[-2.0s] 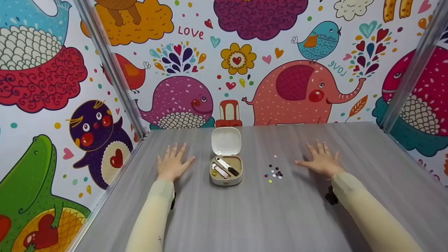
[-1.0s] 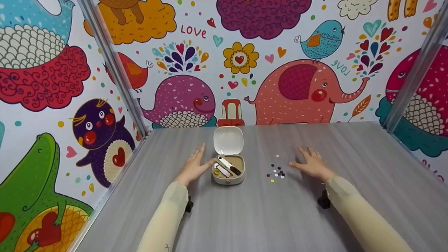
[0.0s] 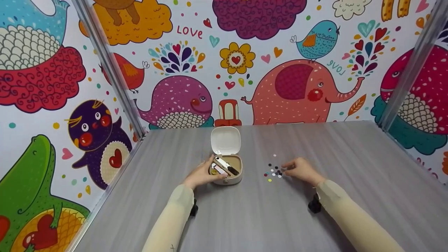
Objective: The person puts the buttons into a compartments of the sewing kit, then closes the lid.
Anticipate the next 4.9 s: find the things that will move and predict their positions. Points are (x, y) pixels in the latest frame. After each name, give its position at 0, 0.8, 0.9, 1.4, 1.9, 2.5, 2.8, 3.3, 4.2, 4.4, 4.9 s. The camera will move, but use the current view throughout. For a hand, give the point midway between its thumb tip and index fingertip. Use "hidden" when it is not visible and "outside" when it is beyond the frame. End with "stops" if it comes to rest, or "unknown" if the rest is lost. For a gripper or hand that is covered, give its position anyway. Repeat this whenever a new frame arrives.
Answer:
small dark button: (281, 173) (282, 173) (282, 174) (282, 173) (282, 173) (282, 173) (282, 172) (281, 170) (267, 168) (263, 169) (254, 166)
right hand: (283, 173) (282, 178) (282, 178) (282, 177) (283, 177) (284, 177) (284, 176) (284, 173) (267, 173) (263, 172) (254, 168)

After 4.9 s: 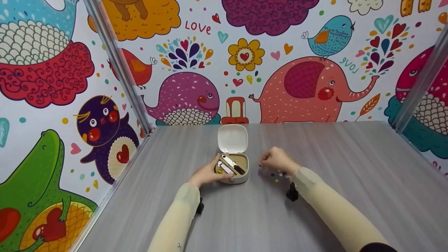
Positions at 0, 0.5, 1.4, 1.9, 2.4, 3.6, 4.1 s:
small dark button: (260, 165) (253, 163) (245, 165) stops
right hand: (261, 167) (254, 165) (244, 168) (245, 169) (250, 162) (283, 169) (282, 170)

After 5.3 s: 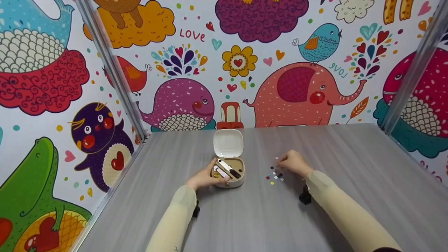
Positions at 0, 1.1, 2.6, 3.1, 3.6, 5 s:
small dark button: (276, 166) (271, 161) (242, 165) (238, 167) stops
right hand: (277, 169) (270, 164) (241, 169) (236, 171) (238, 167) (280, 176)

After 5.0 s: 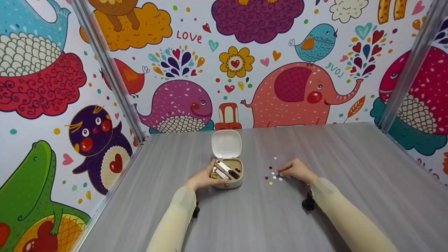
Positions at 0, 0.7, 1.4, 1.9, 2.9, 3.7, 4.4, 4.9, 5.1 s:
small dark button: (279, 174) (279, 173) (281, 171) (283, 162) (273, 167) (256, 169) (246, 165) (240, 165) (239, 166)
right hand: (278, 176) (279, 176) (281, 172) (282, 164) (274, 169) (256, 171) (245, 167) (240, 168) (239, 169)

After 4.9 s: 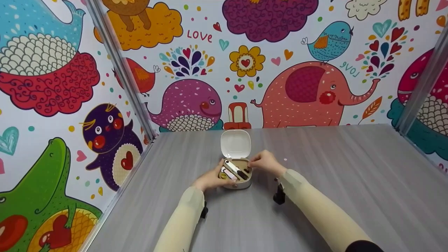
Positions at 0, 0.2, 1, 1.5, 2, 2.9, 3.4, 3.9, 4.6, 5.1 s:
right hand: (248, 169) (247, 170) (247, 171) (248, 169) (264, 166) (286, 177) stops

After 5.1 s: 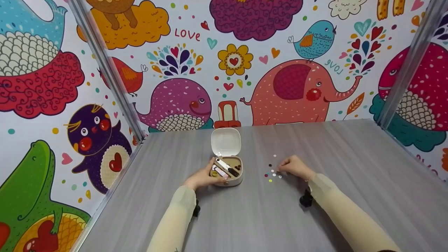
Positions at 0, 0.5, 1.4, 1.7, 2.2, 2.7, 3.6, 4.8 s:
small dark button: (279, 171) (278, 165) (269, 162) (262, 163) (249, 162) (239, 160) (233, 164) (237, 167)
right hand: (278, 174) (277, 168) (269, 164) (262, 166) (250, 164) (240, 163) (234, 167) (270, 170)

